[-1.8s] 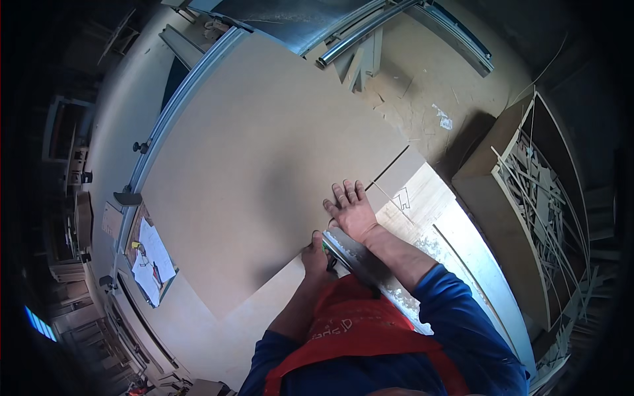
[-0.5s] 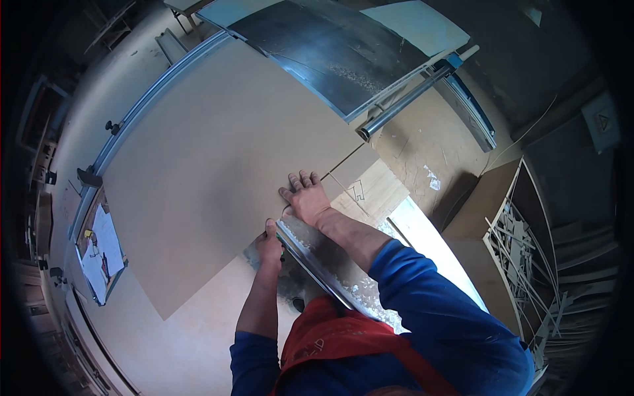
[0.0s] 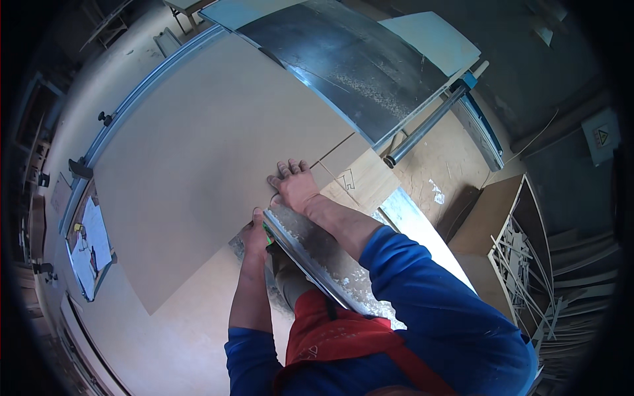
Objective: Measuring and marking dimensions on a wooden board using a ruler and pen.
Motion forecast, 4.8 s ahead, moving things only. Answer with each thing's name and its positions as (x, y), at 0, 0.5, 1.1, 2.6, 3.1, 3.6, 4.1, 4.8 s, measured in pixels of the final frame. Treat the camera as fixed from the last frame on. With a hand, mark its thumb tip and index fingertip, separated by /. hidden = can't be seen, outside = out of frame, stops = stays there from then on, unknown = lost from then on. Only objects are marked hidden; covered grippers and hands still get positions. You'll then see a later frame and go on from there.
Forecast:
large MDF board: (208, 158) (182, 116) (164, 90) (111, 107) stops
green tape measure: (266, 236) (218, 174) (193, 130) (126, 134) (115, 128) (97, 160) (122, 122) (102, 163)
metal sliding saw table: (332, 243) (265, 170) (224, 117) (241, 118) stops
small marked wooden block: (355, 185) (281, 101) (233, 55) (209, 69) stops
left hand: (257, 208)/(264, 217) (210, 150)/(217, 158) (186, 108)/(196, 119) (131, 131)/(130, 121) (122, 130)/(120, 116) (100, 153)/(100, 162) (124, 115)/(123, 126) (103, 154)/(106, 163)
right hand: (276, 203)/(272, 176) (226, 141)/(225, 120) (199, 100)/(201, 85) (125, 128)/(133, 130) (112, 127)/(117, 127) (193, 33)/(194, 38) (158, 88)/(166, 75) (152, 105)/(154, 91)

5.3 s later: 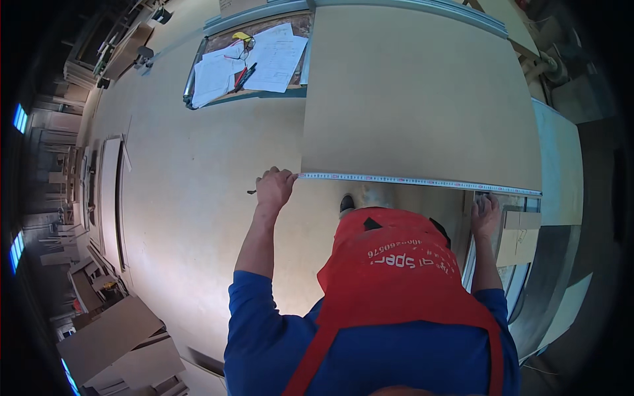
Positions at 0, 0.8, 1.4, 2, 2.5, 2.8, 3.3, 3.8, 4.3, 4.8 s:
large MDF board: (421, 94) (421, 94) (421, 94) (421, 94) (421, 94) (410, 89) (406, 80) (414, 72) (415, 68) (403, 53)
green tape measure: (285, 179) (284, 170) (288, 164) (298, 179) (285, 189) (268, 168) (262, 70) outside outside (285, 42)
left hand: (295, 175)/(288, 179) (293, 169)/(288, 168) (296, 164)/(290, 164) (309, 180)/(301, 185) (295, 187)/(291, 197) (273, 167)/(275, 173) (269, 57)/(274, 63) outside outside (290, 39)/(293, 44)
right hand: (475, 205)/(483, 197) (431, 220)/(439, 218) (420, 223)/(427, 224) (408, 175)/(400, 177) (406, 174)/(388, 178) (390, 175)/(377, 174) (364, 171)/(361, 170) (357, 168)/(351, 168) (356, 168)/(340, 173) (349, 146)/(351, 155)

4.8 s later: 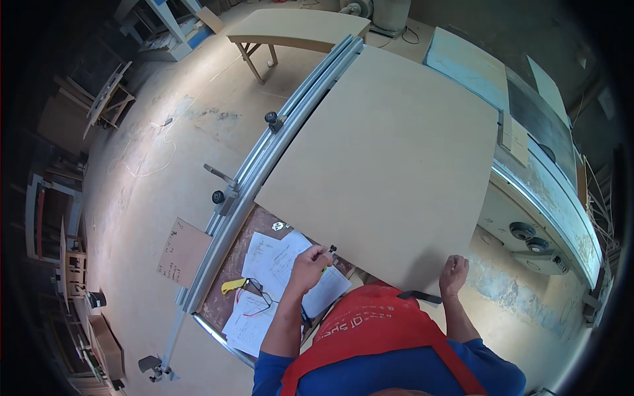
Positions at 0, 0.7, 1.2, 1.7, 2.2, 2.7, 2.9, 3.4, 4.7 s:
large MDF board: (386, 163) (386, 163) (386, 163) (403, 155) (398, 163) stops
green tape measure: (325, 260) (314, 279) (265, 265) (273, 173) (270, 162) (252, 201) (252, 210) (258, 210) (243, 353)
left hand: (328, 254)/(328, 253) (324, 278)/(321, 277) (270, 257)/(273, 262) (282, 163)/(282, 170) (276, 147)/(276, 156) (258, 191)/(255, 196) (256, 201)/(254, 205) (261, 202)/(259, 206) (242, 349)/(244, 347)
right hand: (452, 256)/(455, 257) (448, 197)/(446, 203) (406, 168)/(410, 170) (405, 176)/(407, 173) (399, 179)/(401, 174) (407, 177)/(407, 176) (411, 176)/(410, 175) (416, 177)/(417, 176) (430, 210)/(435, 206)

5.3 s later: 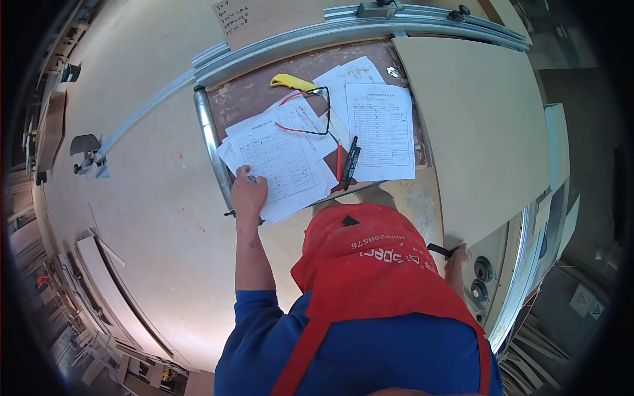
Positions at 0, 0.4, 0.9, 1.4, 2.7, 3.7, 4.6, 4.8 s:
large MDF board: (480, 134) (480, 134) (486, 135) (493, 150) (574, 199) (563, 58) (456, 36) (473, 59)
green tape measure: (251, 179) (350, 167) (418, 133) (418, 133) (418, 133) hidden hidden hidden
left hand: (259, 179)/(246, 169) (365, 180)/(364, 160) (432, 187)/(451, 164) (442, 224)/(460, 204) (498, 245)/(500, 237) (520, 194)/(503, 182) (435, 212)/(398, 174) (407, 203)/(380, 168)
right hand: (466, 242)/(456, 247) (465, 236)/(455, 235) (472, 235)/(463, 227) (480, 244)/(471, 238) unknown

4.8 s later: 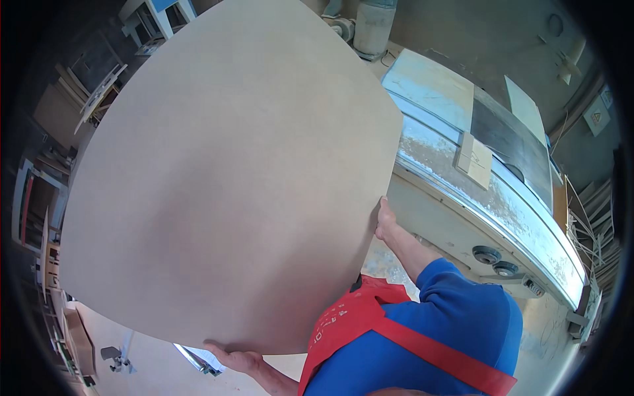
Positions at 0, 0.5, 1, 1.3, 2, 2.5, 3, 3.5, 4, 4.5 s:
large MDF board: (238, 183) (301, 212) (331, 242) (339, 245) (347, 219) (347, 215) (354, 208) (343, 214) stops
black marker pen: (238, 326) (238, 326) (238, 326) (238, 326) (238, 326) (232, 330) (237, 321) (300, 379) (304, 395) outside
left hand: (205, 347)/(204, 330) (216, 347)/(223, 330) (245, 326)/(254, 320) (263, 316)/(270, 316) (275, 323)/(276, 323) (252, 307)/(246, 304) (256, 306)/(249, 305) (318, 350)/(316, 333) (329, 374)/(324, 367) (330, 383)/(324, 375)
right hand: (384, 197)/(371, 202) (419, 262)/(408, 265) (441, 282)/(432, 284) (446, 271)/(437, 271) (442, 267)/(431, 268) (412, 310)/(401, 324) (401, 326)/(401, 337) (330, 359)/(323, 341) (333, 346)/(330, 363) (324, 361)/(332, 370)

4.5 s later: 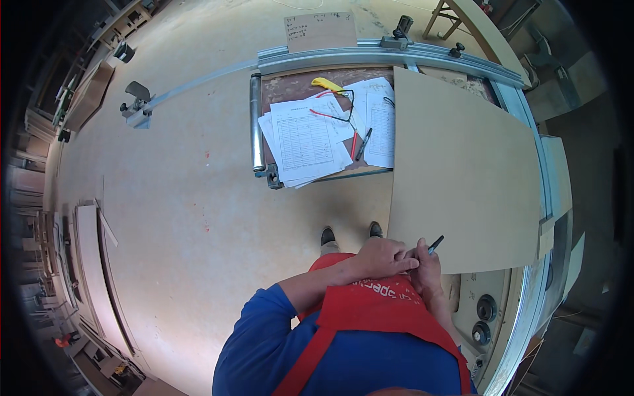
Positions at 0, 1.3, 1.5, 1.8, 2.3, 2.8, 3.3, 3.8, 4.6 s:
black marker pen: (429, 249) (428, 251) (475, 218) (380, 147) (308, 121) (304, 122) (310, 115) (357, 159) (455, 200)
left hand: (410, 265)/(400, 256) (397, 255)/(385, 269) (332, 239)/(335, 260) (297, 266)/(305, 282) (285, 307)/(295, 318) (285, 298)/(295, 310) (286, 293)/(296, 305) (296, 280)/(294, 286) (390, 247)/(381, 261)
right hand: (424, 238)/(415, 255) (448, 229)/(436, 247) (496, 207)/(479, 217) (386, 151)/(381, 154) (308, 126)/(308, 128) (305, 129)/(307, 130) (312, 121)/(312, 123) (356, 172)/(355, 173) (441, 195)/(437, 197)

